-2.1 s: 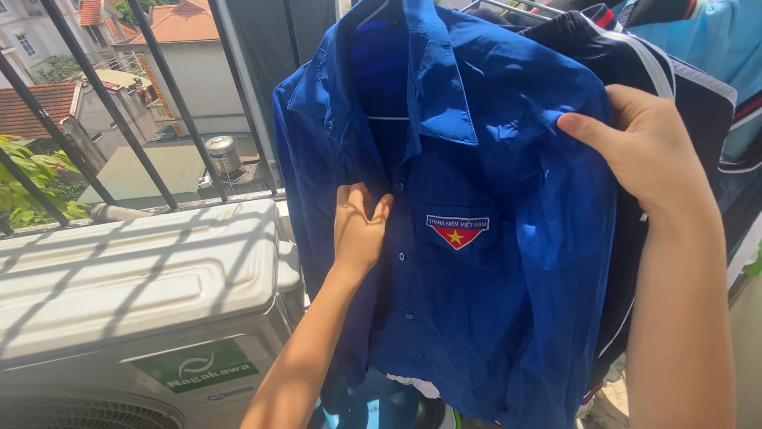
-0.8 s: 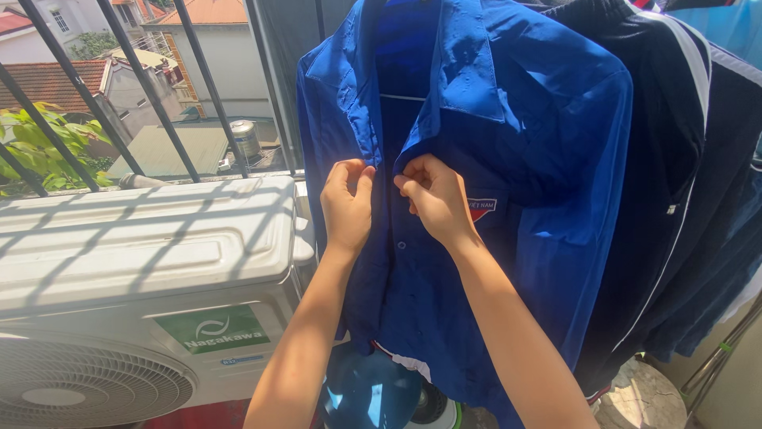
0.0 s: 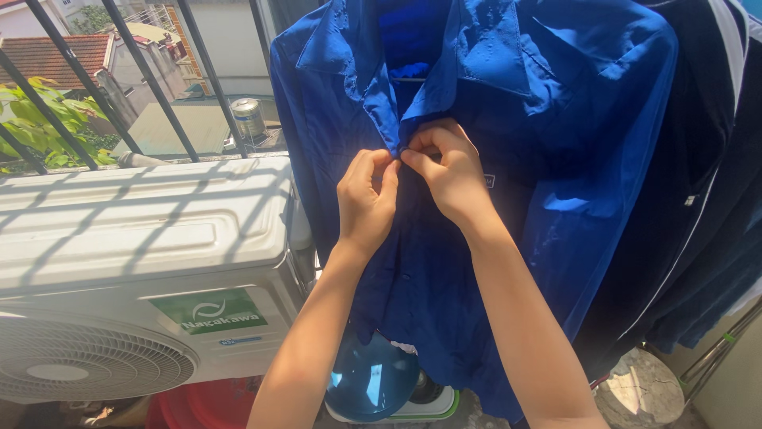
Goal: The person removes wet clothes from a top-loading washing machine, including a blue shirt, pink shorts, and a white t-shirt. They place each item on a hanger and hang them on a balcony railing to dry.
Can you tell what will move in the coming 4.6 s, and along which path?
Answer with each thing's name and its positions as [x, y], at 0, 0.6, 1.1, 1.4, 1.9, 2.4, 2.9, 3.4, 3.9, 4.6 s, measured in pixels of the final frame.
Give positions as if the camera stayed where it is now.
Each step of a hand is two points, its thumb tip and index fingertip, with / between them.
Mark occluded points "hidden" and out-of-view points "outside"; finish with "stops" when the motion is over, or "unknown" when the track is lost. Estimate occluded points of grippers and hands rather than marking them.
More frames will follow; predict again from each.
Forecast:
left hand: [394, 161]/[392, 158] [396, 169]/[393, 154] [393, 162]/[390, 148] [379, 153]/[382, 146] [392, 155]/[387, 149] [393, 155]/[390, 144] [392, 162]/[390, 147] [390, 165]/[390, 148] [384, 164]/[393, 151] [400, 160]/[395, 158]

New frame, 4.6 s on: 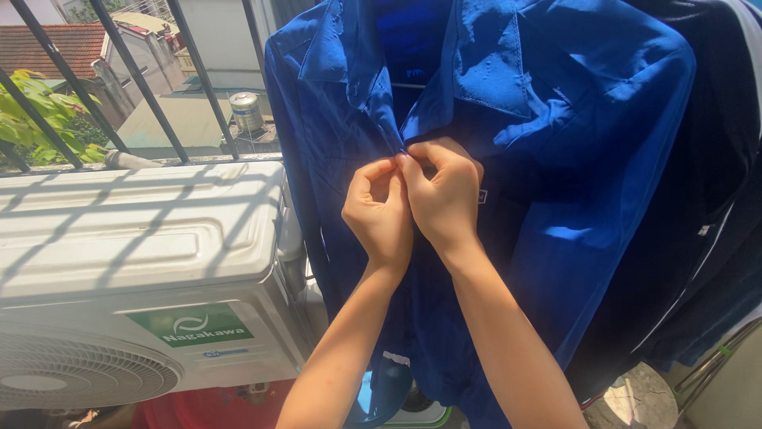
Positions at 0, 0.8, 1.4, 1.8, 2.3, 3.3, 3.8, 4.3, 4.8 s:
blue button-up shirt: [462, 193] [457, 195] [457, 196] [459, 191] [455, 188] [448, 194] stops
left hand: [400, 168]/[394, 165] [405, 174]/[396, 173] [389, 167]/[395, 181] [395, 213]/[387, 204] [373, 230]/[371, 224] [383, 244]/[378, 237] [380, 242]/[375, 233] [381, 242]/[378, 232] [386, 248]/[383, 239]
right hand: [405, 156]/[410, 153] [414, 166]/[408, 173] [397, 210]/[404, 199] [402, 236]/[399, 222] [400, 229]/[406, 223] [397, 237]/[397, 231] stops

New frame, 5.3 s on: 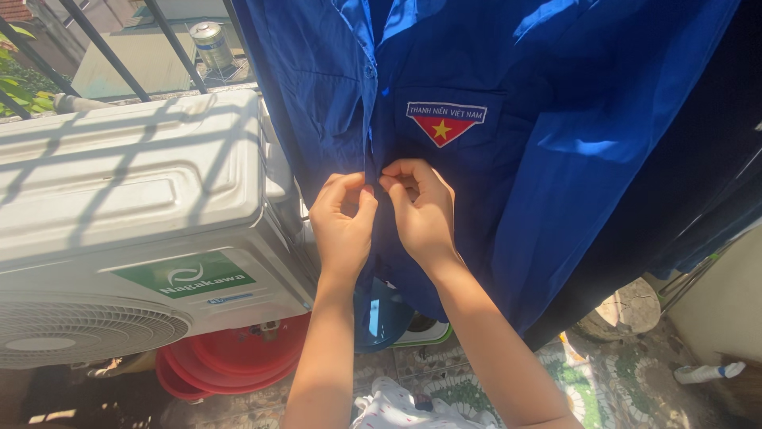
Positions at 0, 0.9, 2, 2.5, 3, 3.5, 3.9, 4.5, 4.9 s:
blue button-up shirt: [446, 122] [443, 117] [440, 119] [439, 122] [438, 120] [433, 118] [429, 114] [415, 123] [414, 120]
left hand: [370, 189]/[367, 179] [382, 183]/[374, 171] [378, 184]/[374, 166] [380, 181]/[379, 166] [383, 173]/[380, 167] [378, 174]/[377, 166] [374, 179]/[372, 170] [350, 173]/[343, 173] [336, 173]/[325, 170]
right hand: [389, 180]/[387, 173] [396, 171]/[394, 167] [393, 178]/[394, 170] [392, 175]/[394, 169] [394, 164]/[397, 159] [392, 165]/[401, 156] [390, 165]/[400, 150] [365, 175]/[373, 171] [365, 175]/[366, 171]

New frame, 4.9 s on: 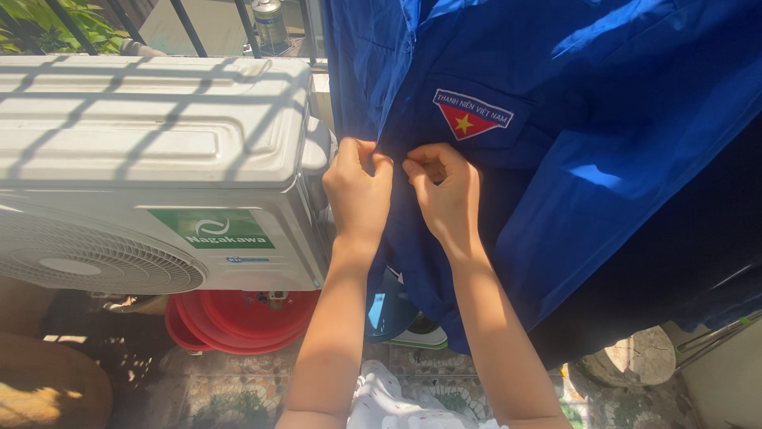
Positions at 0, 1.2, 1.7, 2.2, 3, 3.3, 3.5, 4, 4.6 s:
blue button-up shirt: [469, 117] [475, 117] [482, 121] [489, 124] [487, 137] [483, 139] [484, 139] [487, 141] [490, 148]
left hand: [379, 155]/[369, 150] [407, 215]/[402, 204] [432, 246]/[436, 223] [415, 233]/[410, 216] [410, 230]/[402, 227] [409, 229]/[404, 225] [410, 230]/[407, 225] [407, 233]/[412, 228] [414, 249]/[406, 246]
right hand: [408, 162]/[410, 158] [404, 205]/[411, 192] [441, 208]/[434, 219] [423, 230]/[426, 216] [418, 226]/[419, 217] [417, 230]/[420, 222] [417, 227]/[422, 222] [421, 230]/[421, 223] [426, 248]/[427, 243]

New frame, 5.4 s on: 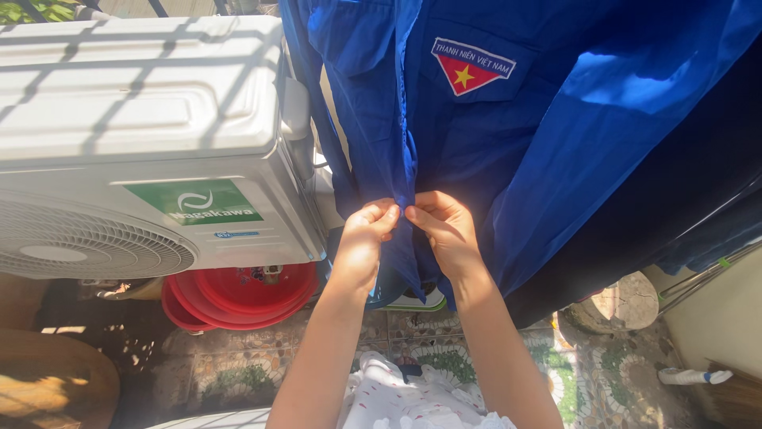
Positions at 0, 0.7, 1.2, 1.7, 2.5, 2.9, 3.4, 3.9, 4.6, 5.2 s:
blue button-up shirt: [470, 86] [445, 71] [452, 90] [458, 77] [456, 101] [458, 108] [470, 150] [478, 168] stops
left hand: [397, 205]/[407, 205] [366, 152]/[363, 131] [379, 205]/[365, 196] [372, 197]/[369, 190] [359, 205]/[357, 200] [368, 222]/[363, 214] [390, 259]/[389, 261] [411, 274]/[410, 273] [415, 284]/[404, 274] [403, 274]/[396, 269]
right hand: [410, 210]/[409, 204] [368, 115]/[360, 114] [368, 150]/[367, 143] [390, 209]/[395, 186] [381, 185]/[387, 186] [379, 221]/[383, 219] [409, 258]/[409, 252] [418, 267]/[416, 261] [416, 274]/[413, 271] [409, 277]/[398, 268]

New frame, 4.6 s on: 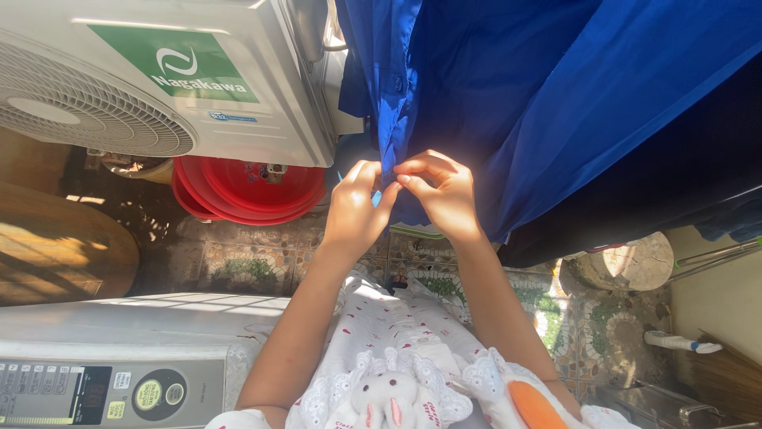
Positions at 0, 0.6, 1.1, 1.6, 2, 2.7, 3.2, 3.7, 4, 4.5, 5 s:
blue button-up shirt: [500, 60] [505, 51] [493, 41] [494, 44] [492, 48] [493, 52] [504, 56] [504, 55] [505, 59] [512, 62] [509, 75]
left hand: [398, 185]/[388, 172] [388, 174]/[380, 166] [383, 171]/[380, 152] [381, 169]/[381, 157] [379, 169]/[377, 166] [387, 160]/[386, 145] [389, 159]/[386, 152] [390, 163]/[383, 157] [398, 159]/[392, 156] [396, 162]/[405, 163] [396, 166]/[386, 150]
right hand: [402, 177]/[400, 172] [390, 172]/[377, 159] [393, 163]/[392, 153] [402, 164]/[400, 158] [395, 159]/[396, 151] [406, 157]/[414, 151] [402, 155]/[410, 144] [403, 156]/[411, 146] [413, 155]/[422, 143] [413, 165]/[424, 147] [416, 165]/[412, 158]

